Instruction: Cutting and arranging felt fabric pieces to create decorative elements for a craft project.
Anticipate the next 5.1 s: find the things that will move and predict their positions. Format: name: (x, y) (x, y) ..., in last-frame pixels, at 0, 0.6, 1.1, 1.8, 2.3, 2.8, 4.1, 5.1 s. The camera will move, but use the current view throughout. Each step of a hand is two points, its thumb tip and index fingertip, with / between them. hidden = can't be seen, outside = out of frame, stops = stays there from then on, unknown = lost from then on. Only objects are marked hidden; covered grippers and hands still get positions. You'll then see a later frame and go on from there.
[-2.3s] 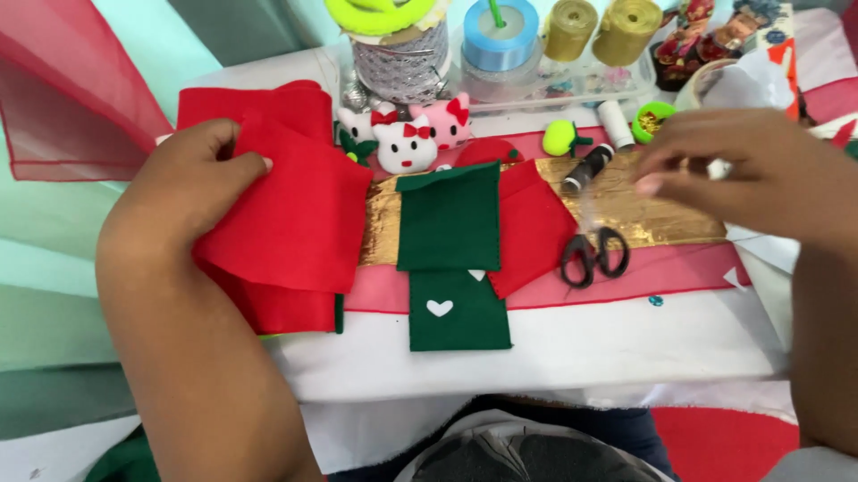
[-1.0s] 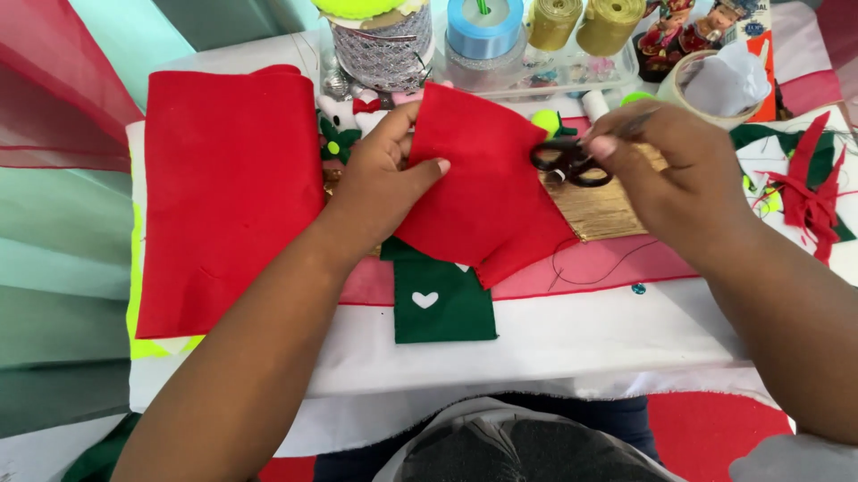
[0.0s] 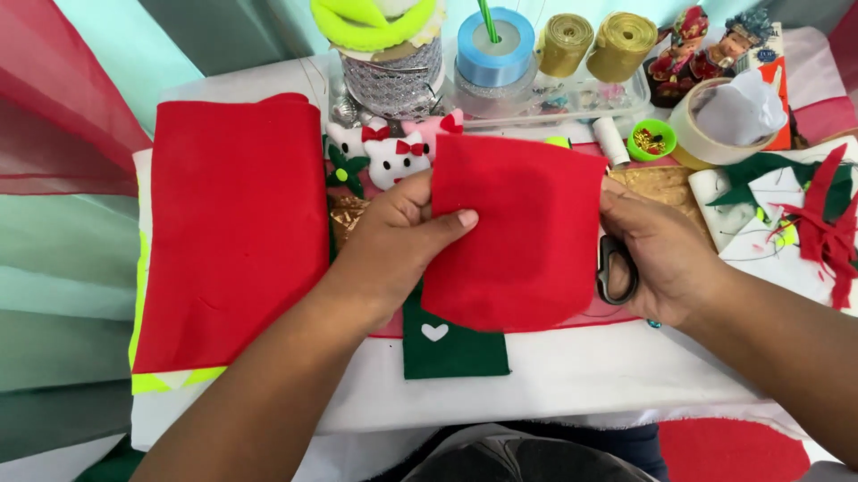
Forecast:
small red felt square: (516, 230) (516, 221) (499, 235) (499, 253) (505, 238) (601, 219) (531, 227) (536, 235)
black-handled scissors: (614, 248) (617, 220) (612, 208) (708, 169) (634, 246) (712, 247) (651, 219) (653, 221)
plain dark green felt square: (408, 273) (408, 273) (408, 273) (408, 273) (408, 273) (451, 232) (534, 153) (536, 153)
left hand: (476, 214)/(490, 179) (452, 181)/(469, 152) (459, 187)/(481, 167) (468, 197)/(492, 184) (455, 192)/(469, 199) (419, 229)/(390, 226) (473, 201)/(486, 163) (489, 212)/(496, 174)
right hand: (581, 191)/(572, 200) (581, 206)/(570, 175) (568, 220)/(566, 205) (705, 112)/(700, 156) (573, 233)/(574, 223) (694, 201)/(654, 185) (591, 198)/(589, 191) (593, 197)/(605, 195)

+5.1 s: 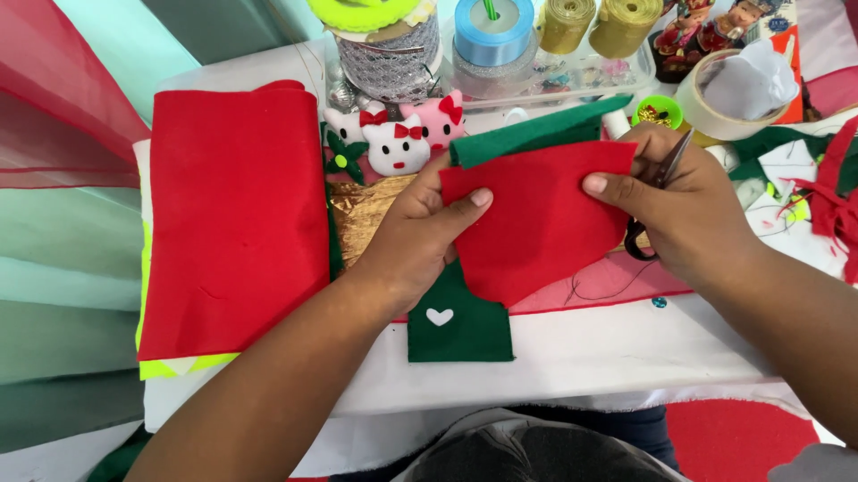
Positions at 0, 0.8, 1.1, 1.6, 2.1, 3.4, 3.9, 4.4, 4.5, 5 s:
small red felt square: (536, 217) (536, 210) (536, 210) (533, 212) (504, 189) (505, 174) (459, 137) (454, 131) (447, 129) (422, 143)
black-handled scissors: (654, 198) (651, 188) (651, 186) (649, 188) (633, 190) hidden (589, 233) (569, 227) (570, 230) (609, 185)
plain dark green felt square: (534, 133) (520, 129) (517, 129) (511, 138) (469, 114) (478, 238) stops
left hand: (488, 194)/(495, 156) (483, 185)/(479, 153) (481, 184)/(475, 146) (483, 184)/(468, 152) (450, 160)/(449, 132) (469, 174)/(484, 165) (417, 139)/(413, 124) (408, 136)/(402, 118) (399, 134)/(396, 116) (412, 170)/(415, 137)
right hand: (594, 176)/(606, 175) (598, 167)/(616, 159) (598, 168)/(616, 148) (597, 171)/(611, 155) (591, 149)/(591, 169) (558, 282)/(536, 256) (597, 250)/(553, 199) (589, 250)/(564, 215) (589, 250)/(565, 218) (612, 236)/(573, 168)

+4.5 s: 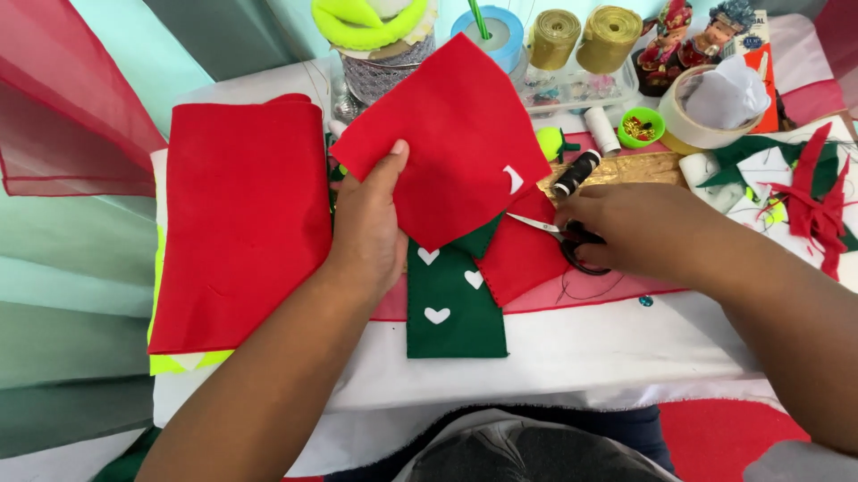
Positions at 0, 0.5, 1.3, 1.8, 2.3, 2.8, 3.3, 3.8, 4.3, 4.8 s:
small red felt square: (445, 138) (421, 149) (551, 200) (533, 210) (537, 227) (541, 232) (413, 113) (410, 115) (431, 121) (430, 122)
black-handled scissors: (563, 234) (592, 186) (650, 139) (631, 164) (643, 138) (685, 111) (573, 204) (556, 215) (563, 208) (564, 204)
left hand: (400, 143)/(398, 127) (412, 173)/(414, 145) (483, 202)/(460, 125) (520, 234)/(528, 220) (520, 234)/(525, 203) (515, 235)/(528, 216) (398, 144)/(387, 100) (393, 140)/(387, 101) (405, 149)/(401, 106) (402, 147)/(400, 106)
right hand: (582, 253)/(558, 223) (595, 232)/(560, 172) (583, 197)/(613, 140) (570, 214)/(592, 156) (576, 196)/(602, 139) (603, 163)/(648, 105) (544, 244)/(545, 201) (536, 264)/(550, 230) (546, 255)/(545, 216) (548, 247)/(547, 212)

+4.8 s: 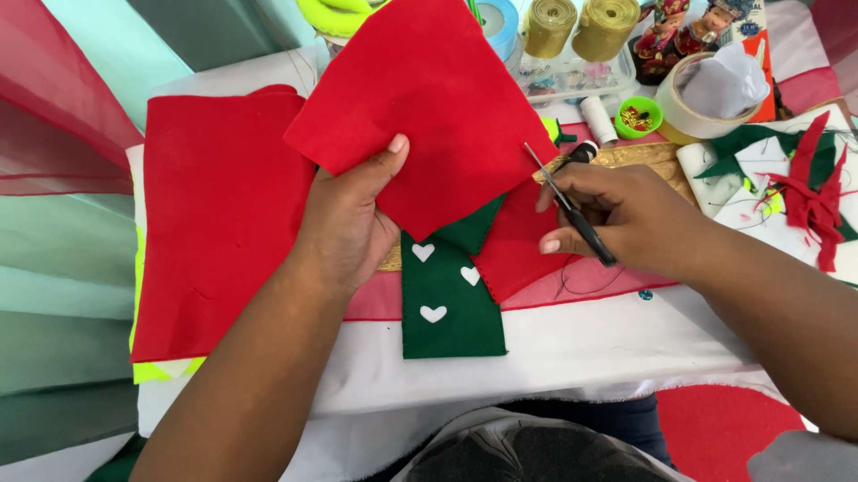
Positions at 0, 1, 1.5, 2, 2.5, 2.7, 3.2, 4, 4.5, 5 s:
small red felt square: (422, 114) (420, 111) (440, 121) (439, 126) (443, 123) (442, 122) (439, 121) (454, 138) stops
left hand: (394, 141)/(390, 97) (396, 141)/(392, 95) (408, 152)/(405, 110) (409, 152)/(408, 113) (413, 156)/(413, 117) (410, 156)/(412, 115) (410, 153)/(412, 110) (435, 169)/(437, 134) (432, 168)/(435, 130) (430, 165)/(432, 127)
right hand: (546, 242)/(544, 206) (544, 234)/(547, 203) (541, 244)/(550, 204) (545, 237)/(554, 205) (549, 236)/(556, 204) (546, 232)/(554, 199) (545, 228)/(552, 198) (546, 227)/(557, 194) stops

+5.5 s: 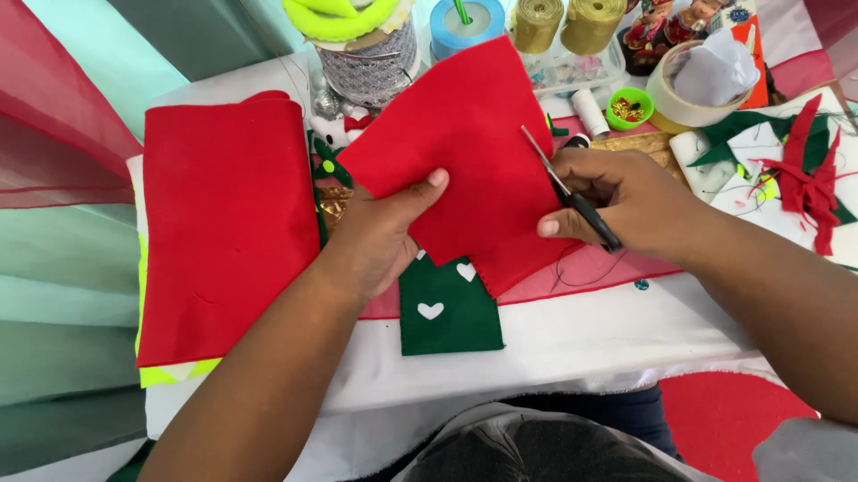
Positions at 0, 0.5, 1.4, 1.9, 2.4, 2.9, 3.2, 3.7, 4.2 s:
small red felt square: (456, 150) (462, 160) (461, 158) (477, 173) (480, 178) (478, 175) (477, 172) (481, 180) (490, 193)
left hand: (439, 175)/(436, 135) (451, 181)/(451, 145) (448, 181)/(446, 143) (467, 196)/(468, 163) (472, 197)/(473, 168) (472, 195)/(472, 167) (469, 196)/(472, 168) (470, 198)/(474, 175) (483, 208)/(492, 191)
right hand: (540, 225)/(543, 197) (537, 217)/(543, 189) (535, 212)/(546, 188) (530, 216)/(535, 185) (526, 216)/(535, 184) (530, 205)/(538, 180) (531, 205)/(541, 183) (534, 232)/(550, 102) (540, 221)/(536, 150)

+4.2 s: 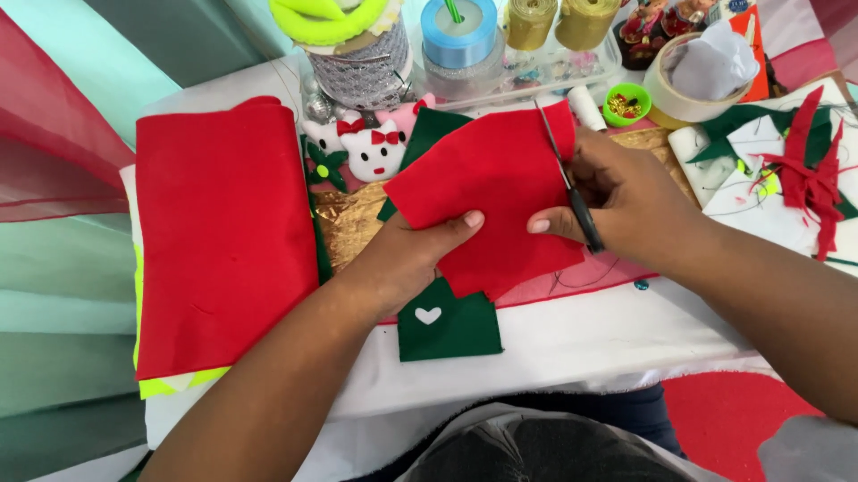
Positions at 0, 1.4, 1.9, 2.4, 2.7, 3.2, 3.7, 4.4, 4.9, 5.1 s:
small red felt square: (485, 195) (454, 168) (458, 173) (465, 173) (509, 225) (520, 158) (489, 147) (638, 66) (561, 175) (530, 162)
black-handled scissors: (566, 174) (690, 146) (677, 153) (659, 161) (646, 168) (634, 97) (599, 159) (773, 61) (725, 94) (664, 103)
tiny white felt scrap: hidden hidden hidden hidden hidden (423, 167) (441, 175) (537, 234) (565, 260) (578, 271)
thin red felt strip: (562, 130) (687, 89) (740, 161) (778, 211) stops
left hand: (478, 212)/(487, 193) (452, 190)/(446, 158) (455, 201)/(444, 164) (459, 184)/(449, 152) (498, 221)/(499, 194) (454, 179)/(450, 140) (462, 182)/(465, 171) (542, 274)/(559, 215) (463, 177)/(458, 134) (436, 171)/(468, 138)
right hand: (536, 224)/(532, 151) (636, 166)/(729, 154) unknown

